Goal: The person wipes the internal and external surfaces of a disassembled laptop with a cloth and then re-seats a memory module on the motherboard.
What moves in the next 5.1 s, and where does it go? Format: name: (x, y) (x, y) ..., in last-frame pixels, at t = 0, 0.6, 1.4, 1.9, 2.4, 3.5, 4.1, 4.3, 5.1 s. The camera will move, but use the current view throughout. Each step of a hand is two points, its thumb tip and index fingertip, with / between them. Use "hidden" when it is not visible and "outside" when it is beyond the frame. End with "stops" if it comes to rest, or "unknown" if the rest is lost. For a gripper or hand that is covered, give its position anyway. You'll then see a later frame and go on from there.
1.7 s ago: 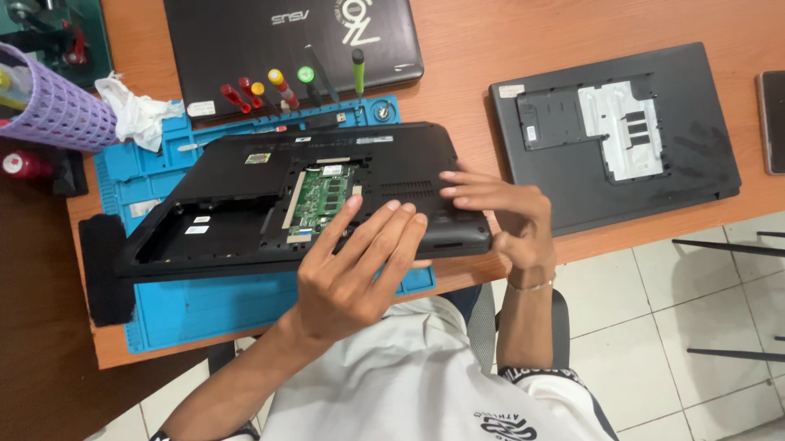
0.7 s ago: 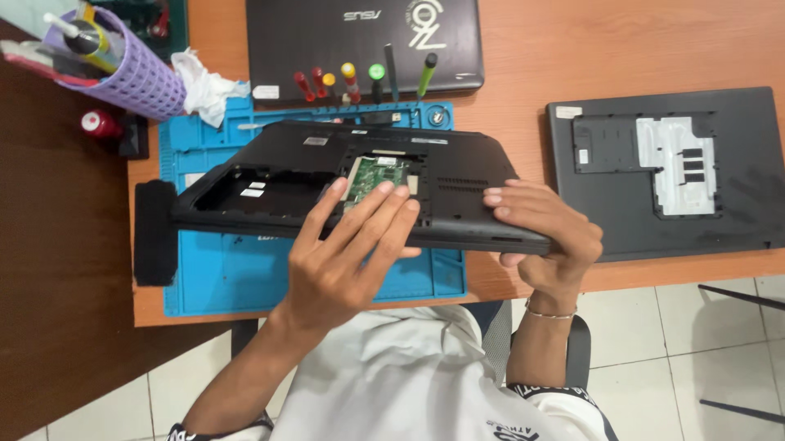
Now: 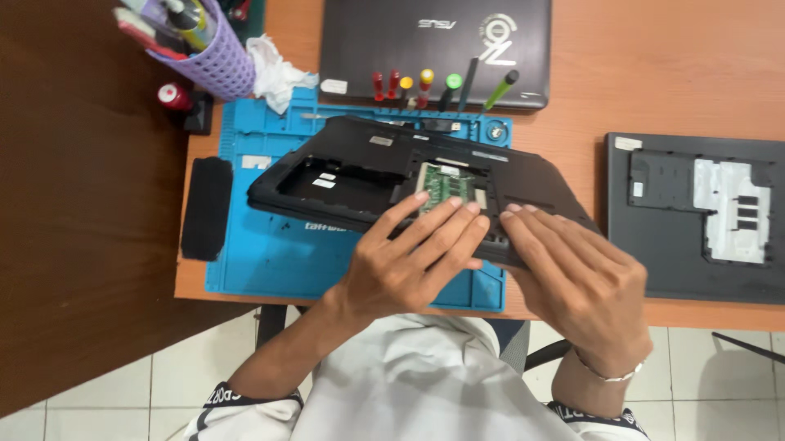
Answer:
black laptop with exposed green circuit board: (429, 190) (422, 187) (423, 191) (411, 191) (421, 207) (419, 212) (420, 207) (420, 209) (423, 203)
left hand: (478, 256)/(477, 221) (395, 234)/(387, 205) (326, 229)/(308, 188) (290, 229)/(284, 189) (311, 197)/(328, 191) (303, 206)/(304, 201) (329, 203)/(306, 200) (332, 203)/(306, 212) (367, 170)/(341, 130)
right hand: (511, 244)/(509, 210) (504, 249)/(506, 217) (505, 247)/(510, 212) (514, 252)/(516, 217) (480, 293)/(475, 262) (536, 223)/(534, 216) (527, 195)/(534, 208) (521, 189)/(533, 214) (527, 126)/(532, 165)

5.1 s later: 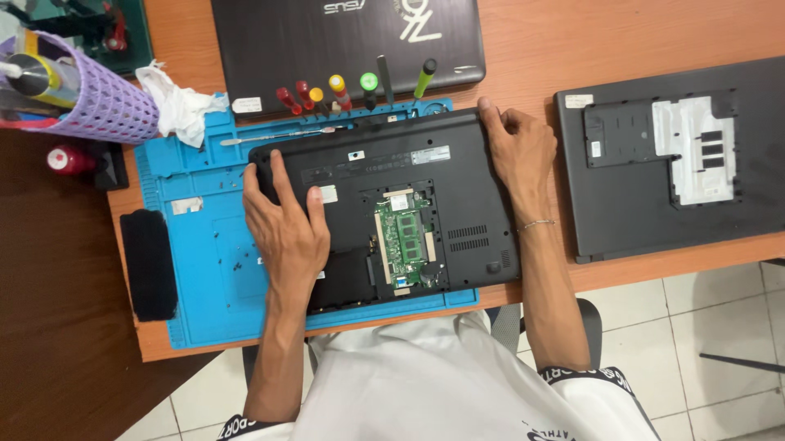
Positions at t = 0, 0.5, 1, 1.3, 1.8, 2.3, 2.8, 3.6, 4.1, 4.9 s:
left hand: (316, 191)/(274, 154) (337, 161)/(327, 129) (330, 129)/(322, 130) (250, 143)/(252, 125) (245, 139)/(246, 139) (254, 135)/(254, 135) (250, 137)/(249, 131) (281, 179)/(253, 175) (376, 179)/(341, 135) (313, 185)/(286, 141)
right hand: (483, 101)/(497, 139) (448, 91)/(465, 106) (442, 92)/(452, 102) (445, 93)/(452, 100) (446, 101)/(464, 117) (448, 101)/(465, 119) (448, 101)/(465, 117) (453, 92)/(462, 108) (454, 91)/(465, 111) (449, 179)/(462, 123)

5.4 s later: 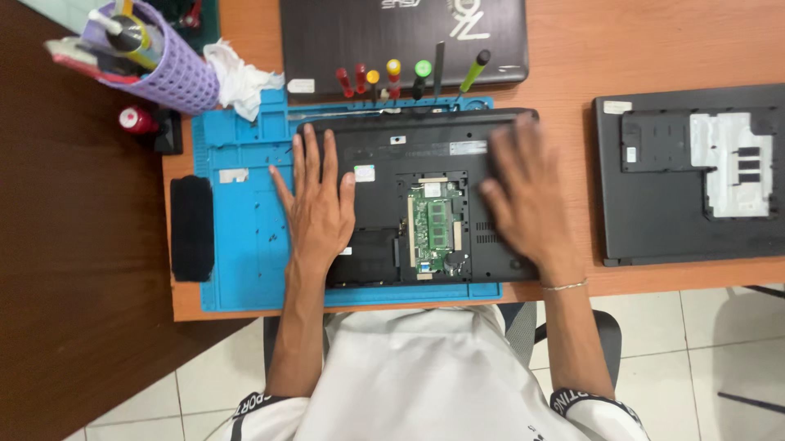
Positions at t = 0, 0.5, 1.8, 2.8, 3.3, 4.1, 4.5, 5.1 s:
crumpled white cloth: (239, 81) (239, 81) (330, 131) (384, 177) (374, 169) (382, 179) (382, 177) (392, 177)
left hand: (351, 175)/(328, 131) (346, 179)/(324, 135) (326, 147)/(325, 116) (376, 194)/(400, 171) (363, 186)/(385, 161) (380, 195)/(396, 175) (375, 193)/(397, 167) (386, 193)/(406, 165)
right hand: (492, 178)/(515, 127) (472, 192)/(484, 143) (431, 149)/(427, 114) stops

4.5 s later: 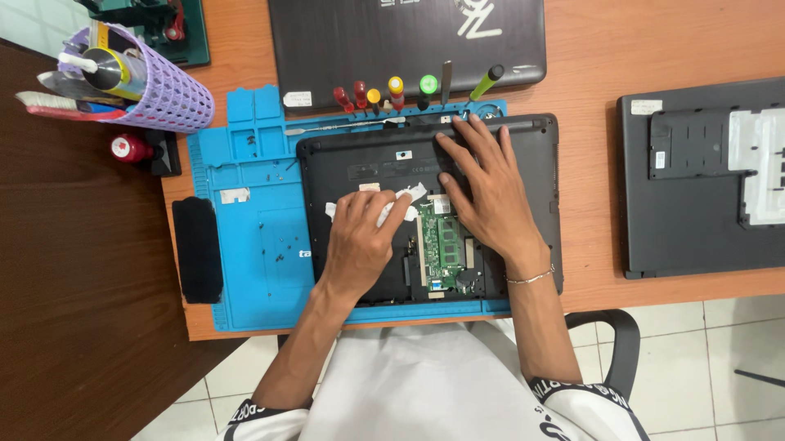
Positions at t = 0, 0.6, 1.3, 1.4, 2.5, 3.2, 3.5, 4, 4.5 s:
crumpled white cloth: (390, 206) (401, 206) (391, 218) (396, 222) (376, 265) (371, 243) (372, 239) (382, 250) (361, 251)
left hand: (382, 219)/(405, 195) (395, 221)/(415, 193) (382, 235)/(405, 204) (391, 240)/(410, 211) (370, 275)/(395, 253) (391, 263)/(390, 234) (371, 258)/(388, 236) (389, 262)/(401, 245) (358, 266)/(374, 253)

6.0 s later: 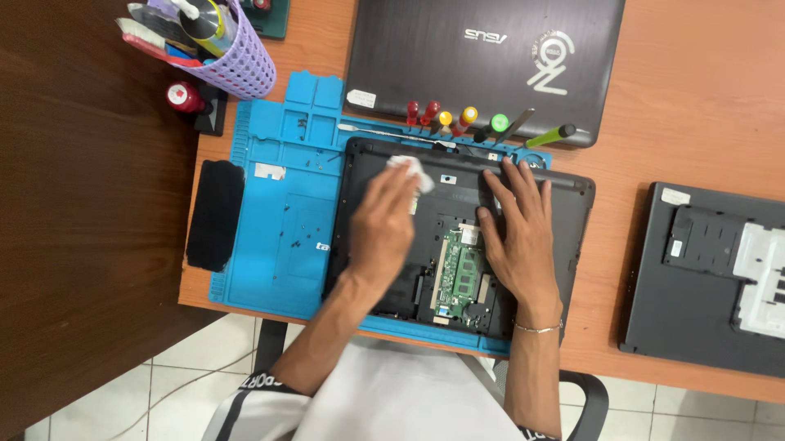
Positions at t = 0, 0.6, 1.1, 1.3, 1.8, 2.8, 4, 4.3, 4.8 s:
crumpled white cloth: (410, 175) (451, 159) (371, 154) (372, 170) (355, 146) (346, 170) (338, 181) (325, 234) (336, 257)
left hand: (407, 196)/(415, 174) (439, 188)/(454, 160) (367, 185)/(377, 156) (366, 194)/(374, 171) (347, 174)/(354, 154) (335, 182)/(346, 162) (333, 198)/(341, 179) (322, 255)/(339, 235) (324, 278)/(343, 260)
right hand: (481, 211)/(487, 173) (482, 209)/(487, 172) (480, 209)/(485, 172) (479, 208)/(484, 171) (480, 208)/(484, 171) (477, 206)/(481, 170) (476, 209)/(479, 177) (479, 209)/(483, 178) (467, 218)/(474, 185)

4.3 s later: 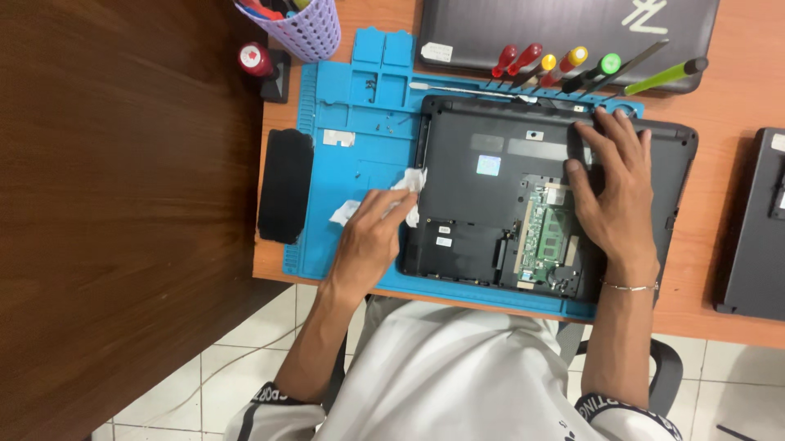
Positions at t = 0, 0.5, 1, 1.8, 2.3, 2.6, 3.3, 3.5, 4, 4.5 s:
crumpled white cloth: (397, 196) (410, 221) (407, 233) (397, 236) (386, 274) (413, 275) (424, 275) (459, 278) (455, 251) (470, 257)
left hand: (393, 220)/(413, 197) (396, 244)/(420, 223) (397, 252)/(417, 233) (392, 250)/(400, 237) (389, 286)/(398, 276) (410, 293)/(423, 283) (431, 295)/(438, 291) (468, 297)/(472, 293) (440, 264)/(461, 262) (458, 273)/(476, 271)
right hand: (572, 164)/(580, 128) (556, 174)/(568, 136) (555, 173)/(566, 137) (557, 177)/(567, 142) (556, 176)/(567, 142) (556, 178)/(566, 143) (552, 187)/(567, 149) (548, 192)/(565, 152) stops

